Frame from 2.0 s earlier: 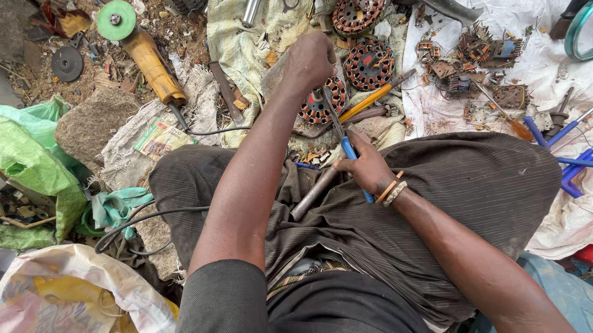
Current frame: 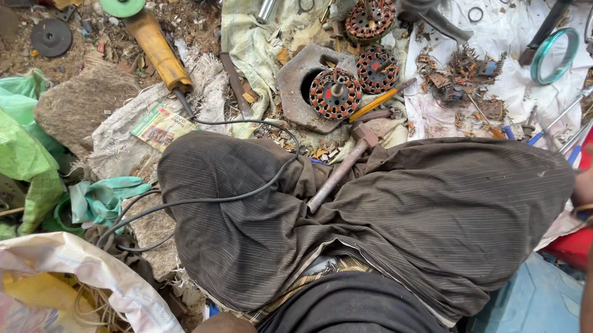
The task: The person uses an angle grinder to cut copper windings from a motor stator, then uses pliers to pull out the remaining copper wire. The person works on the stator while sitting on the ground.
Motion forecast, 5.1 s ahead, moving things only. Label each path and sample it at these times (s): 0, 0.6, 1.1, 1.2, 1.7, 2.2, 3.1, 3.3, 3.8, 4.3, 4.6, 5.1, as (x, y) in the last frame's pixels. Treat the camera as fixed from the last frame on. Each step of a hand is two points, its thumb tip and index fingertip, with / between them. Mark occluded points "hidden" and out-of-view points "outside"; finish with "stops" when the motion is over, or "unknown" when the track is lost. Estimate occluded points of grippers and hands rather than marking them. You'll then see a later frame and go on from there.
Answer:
blue-handled metal snips: (562, 153) (556, 100) (454, 91) (452, 94) (443, 94) (448, 93) (453, 109) (460, 110) (473, 86) (436, 86) (417, 84) (404, 107)
right hand: (538, 161)/(561, 150) outside/(587, 64) (447, 92)/(441, 90) (441, 94)/(437, 93) (433, 101)/(434, 95) (436, 98)/(436, 97) (467, 91)/(452, 91) (482, 89)/(468, 86) (482, 90)/(461, 89) (431, 116)/(429, 83) (420, 118)/(432, 74) (424, 133)/(420, 86)

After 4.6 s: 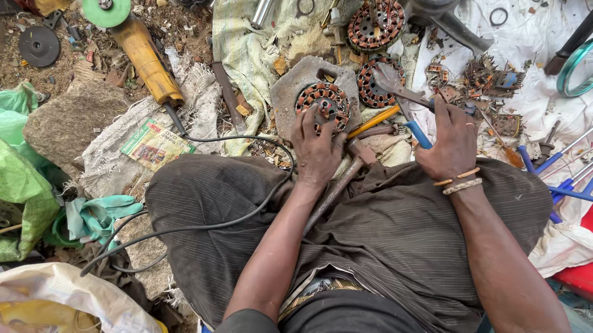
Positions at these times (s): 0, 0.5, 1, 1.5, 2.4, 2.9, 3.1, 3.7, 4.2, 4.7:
blue-handled metal snips: (422, 106) (406, 132) (400, 124) (397, 108) (383, 102) (373, 116) (360, 125) (379, 111) (377, 112) (379, 123)
left hand: (343, 132)/(332, 119) (344, 140)/(335, 115) (328, 156)/(325, 145) (298, 281)/(296, 268) (325, 140)/(305, 103) stops
right hand: (423, 142)/(439, 97) (426, 160)/(424, 112) (428, 150)/(412, 104) (429, 112)/(403, 84) (416, 102)/(397, 88) (403, 128)/(386, 100) (396, 130)/(371, 104) (411, 123)/(390, 90) (394, 128)/(386, 103) (388, 143)/(387, 117)

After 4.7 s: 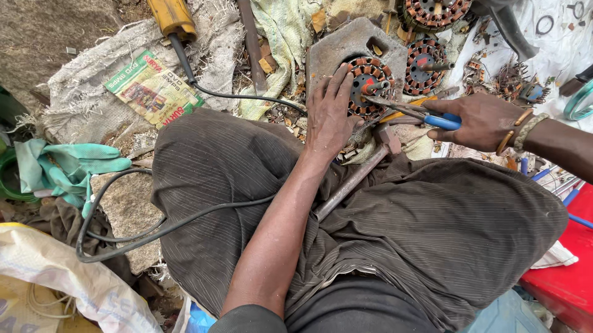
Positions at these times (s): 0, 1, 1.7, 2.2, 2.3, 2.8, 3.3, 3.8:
blue-handled metal snips: (420, 113) (425, 106) (414, 114) (415, 110) (415, 112) (409, 120) (407, 117) (406, 109)
right hand: (428, 137)/(425, 108) (441, 124)/(438, 110) (428, 129)/(432, 114) (428, 131)/(427, 122) (426, 134)/(429, 125) (414, 139)/(431, 137) (413, 139)/(425, 131) (420, 130)/(426, 109)

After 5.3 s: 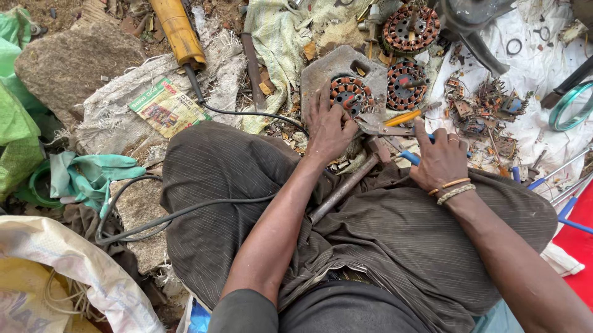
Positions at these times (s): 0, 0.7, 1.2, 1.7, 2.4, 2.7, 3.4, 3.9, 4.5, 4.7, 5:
blue-handled metal snips: (405, 141) (413, 135) (411, 138) (411, 142) (406, 140) (404, 138) (413, 136) (402, 138) (411, 143) (397, 143) (389, 145)
small red sleeve: (348, 102) (344, 106) (335, 104) (284, 108) stops
left hand: (349, 125)/(344, 126) (349, 119)/(341, 118) (350, 126)/(339, 123) (349, 129)/(346, 122) (350, 120)/(345, 118) (347, 117)/(343, 118) (357, 129)/(350, 115) (356, 123)/(354, 117) (347, 120)/(345, 115) stops
right hand: (415, 163)/(419, 118) (421, 156)/(434, 117) (415, 157)/(432, 117) (422, 161)/(429, 120) (425, 150)/(418, 115) (423, 156)/(422, 127) (426, 158)/(429, 118) (412, 158)/(414, 126) (424, 165)/(424, 124) (408, 165)/(409, 125) (401, 164)/(403, 128)

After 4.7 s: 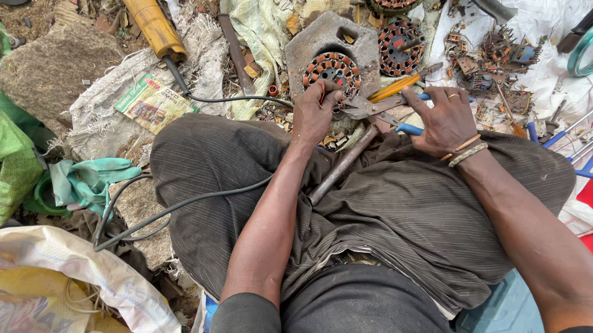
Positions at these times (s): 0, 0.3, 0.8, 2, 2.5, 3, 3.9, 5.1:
copper-wound motor stator with shaft: (331, 80) (331, 79) (330, 80) (338, 80) (339, 79) (340, 75) stops
blue-handled metal snips: (395, 112) (387, 115) (382, 115) (402, 112) (395, 122) (403, 111) (376, 139) (371, 144)
short red wire scrap: (323, 90) (319, 92) (314, 85) (335, 91) (330, 91) (328, 85) (335, 78) (325, 80)
left hand: (341, 93)/(337, 91) (338, 91)/(336, 89) (332, 85)/(331, 84) (353, 94)/(350, 87) (352, 95)/(351, 89) (352, 86)/(350, 83) (349, 90)/(342, 86) (342, 84)/(335, 84)
right hand: (410, 133)/(406, 90) (401, 134)/(400, 95) (383, 142)/(382, 105) (419, 136)/(413, 91) (396, 146)/(403, 114) (406, 137)/(409, 93) (392, 137)/(358, 149) (393, 163)/(352, 147)

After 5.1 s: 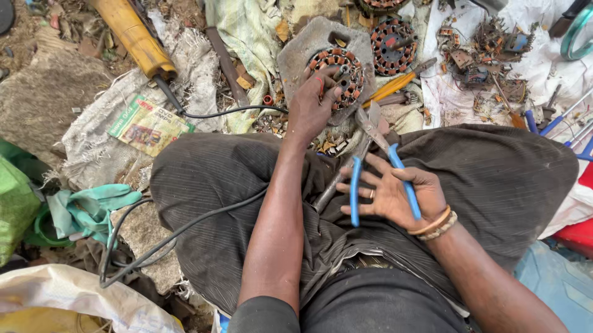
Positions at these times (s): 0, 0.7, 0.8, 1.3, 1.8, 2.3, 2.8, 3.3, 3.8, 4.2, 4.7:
blue-handled metal snips: (374, 152) (360, 163) (393, 169) (358, 163) (353, 156) (355, 141) (368, 144) (387, 148) (378, 155) (465, 91) (482, 63)
black power cord: (202, 217) (202, 217) (202, 217) (202, 217) (202, 217) (202, 217) (202, 217) (202, 217) (202, 217) (202, 217) (202, 203)
short red wire scrap: (321, 88) (319, 93) (318, 92) (318, 87) (314, 89) (314, 88) (290, 82) (315, 75) outside hidden hidden
left hand: (339, 90)/(331, 90) (347, 93)/(342, 88) (345, 91)/(341, 90) (338, 89)/(335, 93) (339, 89)/(332, 100) (341, 91)/(333, 101) (318, 73)/(327, 69) (332, 84)/(328, 72) outside (248, 237)/(240, 213) (226, 205)/(223, 195)
right hand: (398, 171)/(355, 155) (368, 200)/(349, 169) (392, 211)/(368, 169) (364, 202)/(338, 167) (363, 183)/(335, 158) (361, 162)/(339, 149) (374, 166)/(351, 155) (394, 154)/(374, 151) (389, 159)/(360, 149) (469, 111)/(446, 91) (472, 103)/(511, 49)

